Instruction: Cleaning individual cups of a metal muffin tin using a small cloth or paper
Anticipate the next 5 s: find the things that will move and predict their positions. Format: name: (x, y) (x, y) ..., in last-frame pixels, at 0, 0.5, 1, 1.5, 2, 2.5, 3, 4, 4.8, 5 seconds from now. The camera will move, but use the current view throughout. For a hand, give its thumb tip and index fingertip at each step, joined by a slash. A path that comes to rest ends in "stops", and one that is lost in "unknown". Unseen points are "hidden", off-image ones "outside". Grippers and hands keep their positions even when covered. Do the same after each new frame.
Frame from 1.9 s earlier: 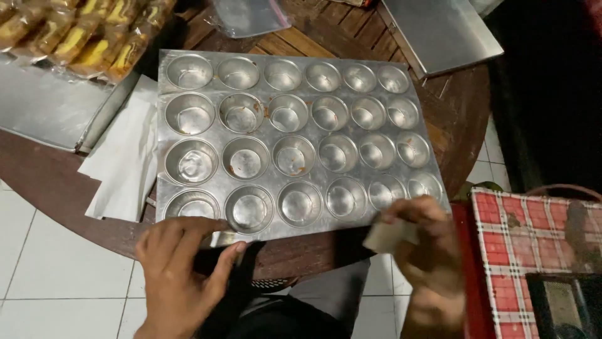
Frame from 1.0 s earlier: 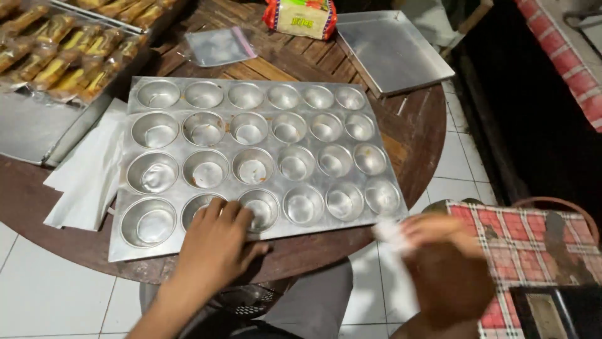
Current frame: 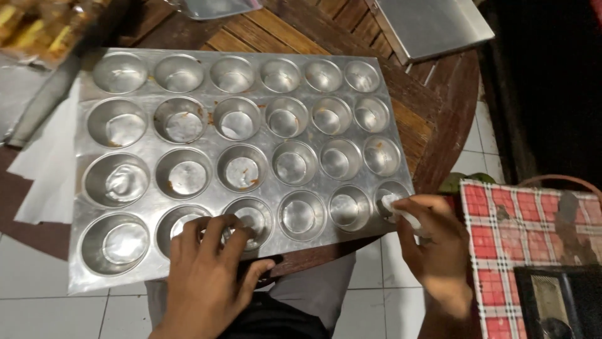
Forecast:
small white paper tissue: (399, 209) (343, 197) (346, 203) (305, 209) (311, 239) (346, 203) (347, 207) (349, 211) (343, 202) (345, 212)
left hand: (271, 261)/(251, 232) (300, 249)/(301, 239) (306, 252)/(301, 238) (305, 254)/(296, 243) (294, 248)/(288, 244) (311, 248)/(305, 238) (310, 249)/(307, 235) stops
right hand: (400, 216)/(397, 203) (344, 207)/(342, 220) (332, 248)/(345, 209) (324, 233)/(304, 224) (316, 241)/(309, 236) (353, 217)/(343, 208) (340, 239)/(352, 204) (345, 255)/(349, 221) (342, 211)/(336, 207) (348, 240)/(339, 225)

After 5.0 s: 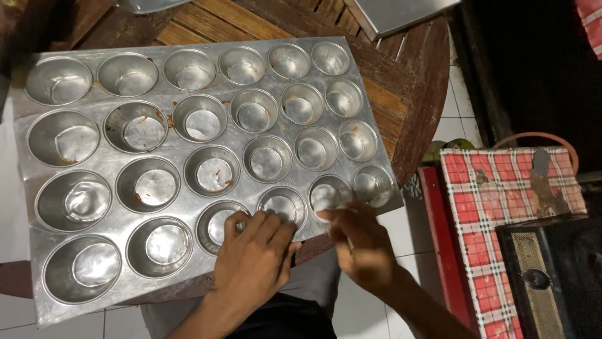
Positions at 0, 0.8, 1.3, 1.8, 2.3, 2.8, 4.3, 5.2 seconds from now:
small white paper tissue: (325, 202) (352, 163) (353, 171) (368, 191) (379, 190) (373, 212) (394, 194) (364, 197)
left hand: (295, 244)/(291, 228) (293, 244)/(290, 228) (292, 244)/(290, 228) (293, 242)/(287, 231) (288, 252)/(279, 240) stops
right hand: (331, 229)/(320, 216) (328, 213)/(340, 192) (326, 221)/(342, 185) (351, 237)/(368, 200) (403, 203)/(385, 194) (399, 222)/(389, 216) (419, 216)/(397, 201) (391, 206)/(371, 207)

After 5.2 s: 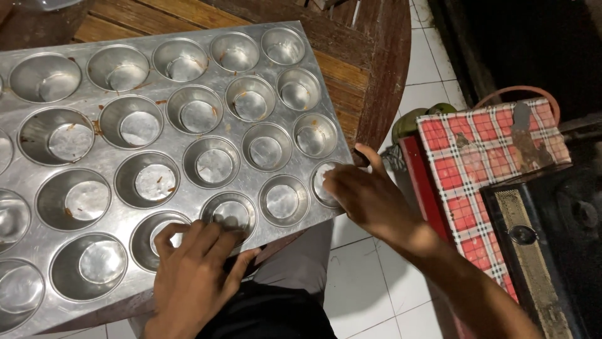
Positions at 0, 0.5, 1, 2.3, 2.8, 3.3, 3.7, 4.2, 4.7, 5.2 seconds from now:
small white paper tissue: (326, 181) (327, 186) hidden (260, 281) (270, 290) (275, 310) (272, 303) (263, 299) (256, 293) (265, 307)
left hand: (254, 250)/(243, 236) (256, 250)/(244, 233) (256, 250)/(244, 234) (256, 278)/(244, 296) (268, 292)/(265, 287) (255, 294)/(253, 294) (249, 294)/(247, 276) (272, 313)/(261, 274) (253, 284)/(246, 287) (268, 290)/(267, 291)
right hand: (355, 186)/(334, 191) (336, 189)/(332, 191) (250, 283)/(247, 299) (267, 272)/(278, 273) (277, 290)/(277, 281) (303, 291)/(306, 274) (297, 273)/(281, 270) (270, 301)/(266, 296) (250, 312)/(251, 282) (265, 305)/(275, 291)

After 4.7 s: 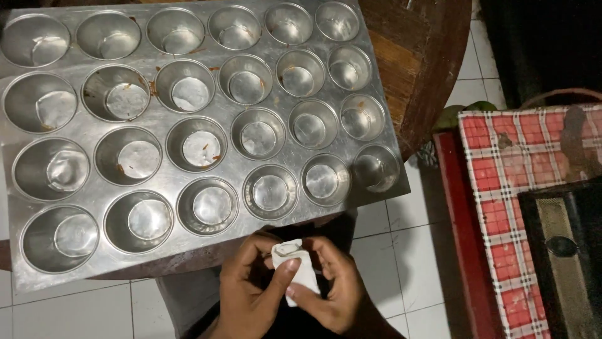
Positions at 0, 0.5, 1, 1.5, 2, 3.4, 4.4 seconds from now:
small white paper tissue: (295, 267) (303, 282) (373, 157) (381, 180) (382, 184) hidden (363, 162)
left hand: (294, 258)/(286, 260) (309, 265)/(308, 266) (329, 229)/(333, 200) (304, 237)/(330, 200) (307, 226)/(330, 198) (308, 233)/(330, 200) (330, 210)/(332, 200)
right hand: (289, 284)/(289, 257) (303, 280)/(312, 268) (378, 163)/(377, 153) (381, 185)/(378, 169) (370, 207)/(356, 206) (388, 183)/(373, 189) (368, 164)/(369, 174)

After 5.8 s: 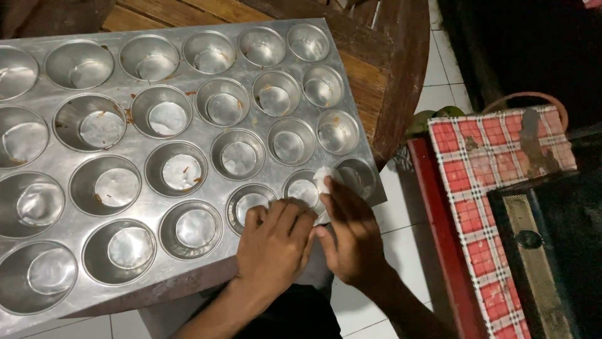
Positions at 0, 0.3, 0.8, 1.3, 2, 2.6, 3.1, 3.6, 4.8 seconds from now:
small white paper tissue: (325, 184) (321, 193) (323, 200) (279, 180) (340, 150) (359, 162) (363, 203) (346, 227) (342, 169)
left hand: (314, 225)/(308, 217) (312, 226)/(308, 216) (318, 224)/(308, 218) (294, 231)/(305, 219) (298, 232)/(309, 218) (294, 236)/(309, 216) (300, 232)/(309, 215) (326, 245)/(318, 208) (303, 232)/(301, 212)
right hand: (321, 226)/(322, 196) (316, 241)/(327, 189) (324, 249)/(328, 196) (306, 208)/(276, 178) (341, 185)/(343, 152) (354, 197)/(364, 164) (359, 229)/(365, 201) (371, 220)/(371, 209) (351, 177)/(350, 183)

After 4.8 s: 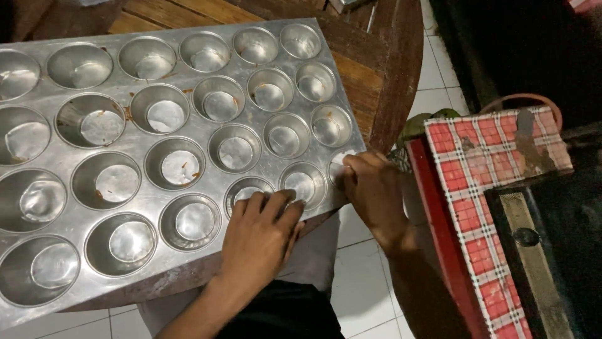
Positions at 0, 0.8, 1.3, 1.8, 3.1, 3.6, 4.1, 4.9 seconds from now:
right hand: (349, 171)/(348, 178) (358, 188)/(342, 184) (324, 221)/(339, 176) (339, 216)/(344, 183) (341, 192)/(338, 186) (330, 199)/(348, 196) (330, 214)/(341, 176) (325, 210)/(340, 170)

